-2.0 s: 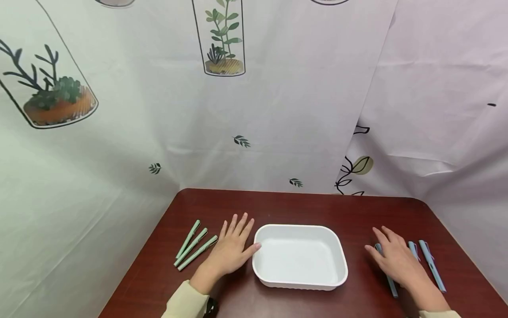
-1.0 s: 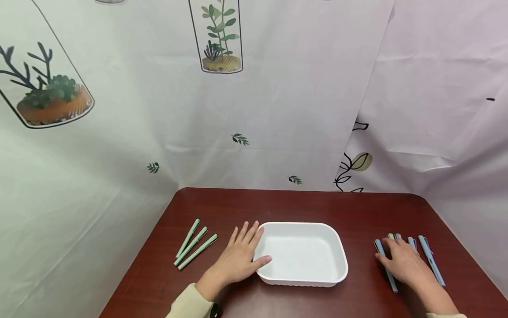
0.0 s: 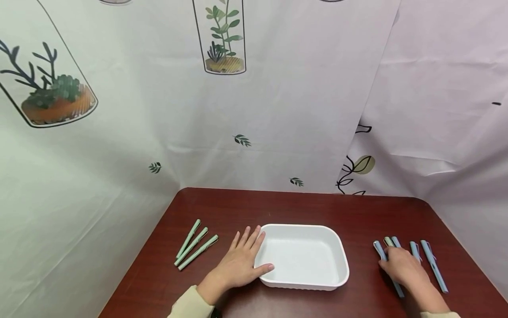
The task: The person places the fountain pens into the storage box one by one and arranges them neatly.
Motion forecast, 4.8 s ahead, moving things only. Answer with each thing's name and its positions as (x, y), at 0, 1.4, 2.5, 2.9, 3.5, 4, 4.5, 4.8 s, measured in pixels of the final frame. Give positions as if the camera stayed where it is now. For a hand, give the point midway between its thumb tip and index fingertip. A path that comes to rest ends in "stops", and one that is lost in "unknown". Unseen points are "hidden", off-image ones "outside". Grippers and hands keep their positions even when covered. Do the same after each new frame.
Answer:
light blue fountain pen: (388, 269) (366, 258) (334, 252) (324, 252) (311, 253) (300, 253) (287, 255) (283, 254)
right hand: (384, 262) (360, 249) (327, 244) (318, 243) (303, 245) (293, 246) (280, 250) (275, 251)

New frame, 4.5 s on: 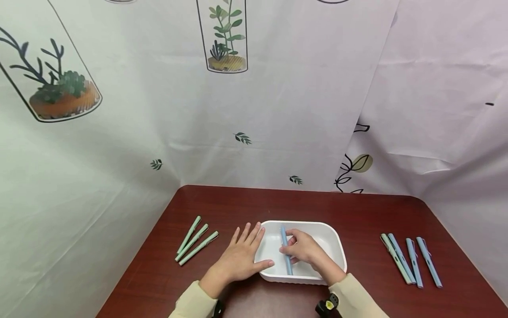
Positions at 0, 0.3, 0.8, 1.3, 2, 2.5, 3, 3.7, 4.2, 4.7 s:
light blue fountain pen: (287, 251) (282, 250) (275, 253) stops
right hand: (280, 246) (275, 247) (269, 251) (267, 250) (277, 247) (290, 242) (307, 239) (338, 238) (358, 239) (376, 240)

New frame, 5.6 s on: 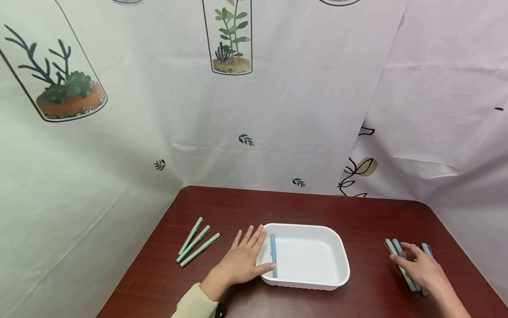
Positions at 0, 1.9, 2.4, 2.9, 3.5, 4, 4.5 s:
light green fountain pen: (400, 265) (390, 258) (377, 251) (366, 250) (352, 249) (343, 249) (335, 249)
right hand: (398, 252) (389, 257) (375, 246) (363, 243) (348, 243) (339, 244) (331, 243)

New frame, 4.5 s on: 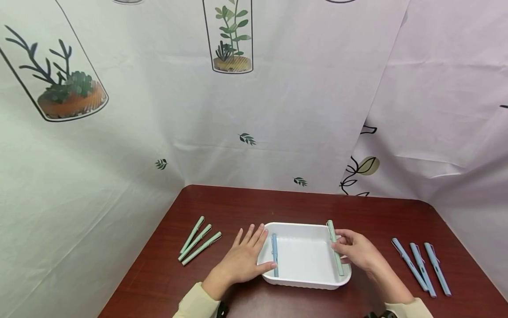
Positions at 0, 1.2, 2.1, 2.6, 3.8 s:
light green fountain pen: (336, 248) (318, 249) (301, 252) (294, 253) (286, 255)
right hand: (332, 242) (312, 245) (297, 249) (289, 251) (282, 256)

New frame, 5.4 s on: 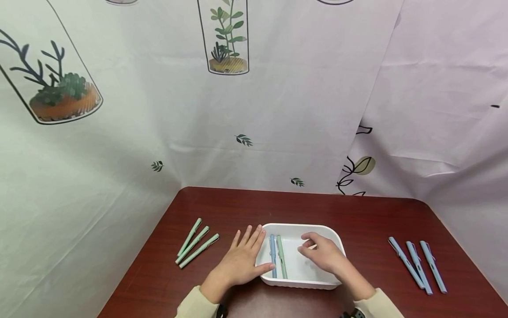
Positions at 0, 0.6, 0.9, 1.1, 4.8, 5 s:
light blue fountain pen: (406, 262) (406, 262) (406, 262) (406, 262) (396, 256) (391, 253)
right hand: (298, 247) (325, 243) (335, 241) (343, 241) (394, 250) (388, 247)

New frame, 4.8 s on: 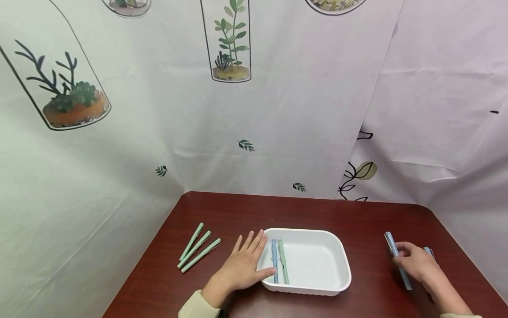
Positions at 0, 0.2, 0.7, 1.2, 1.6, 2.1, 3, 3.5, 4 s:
light blue fountain pen: (398, 261) (393, 257) (380, 254) (368, 255) (355, 255) (342, 255) (321, 258) (311, 260) (302, 260)
right hand: (396, 255) (390, 252) (377, 248) (364, 248) (352, 249) (338, 250) (317, 252) (307, 255) (298, 256)

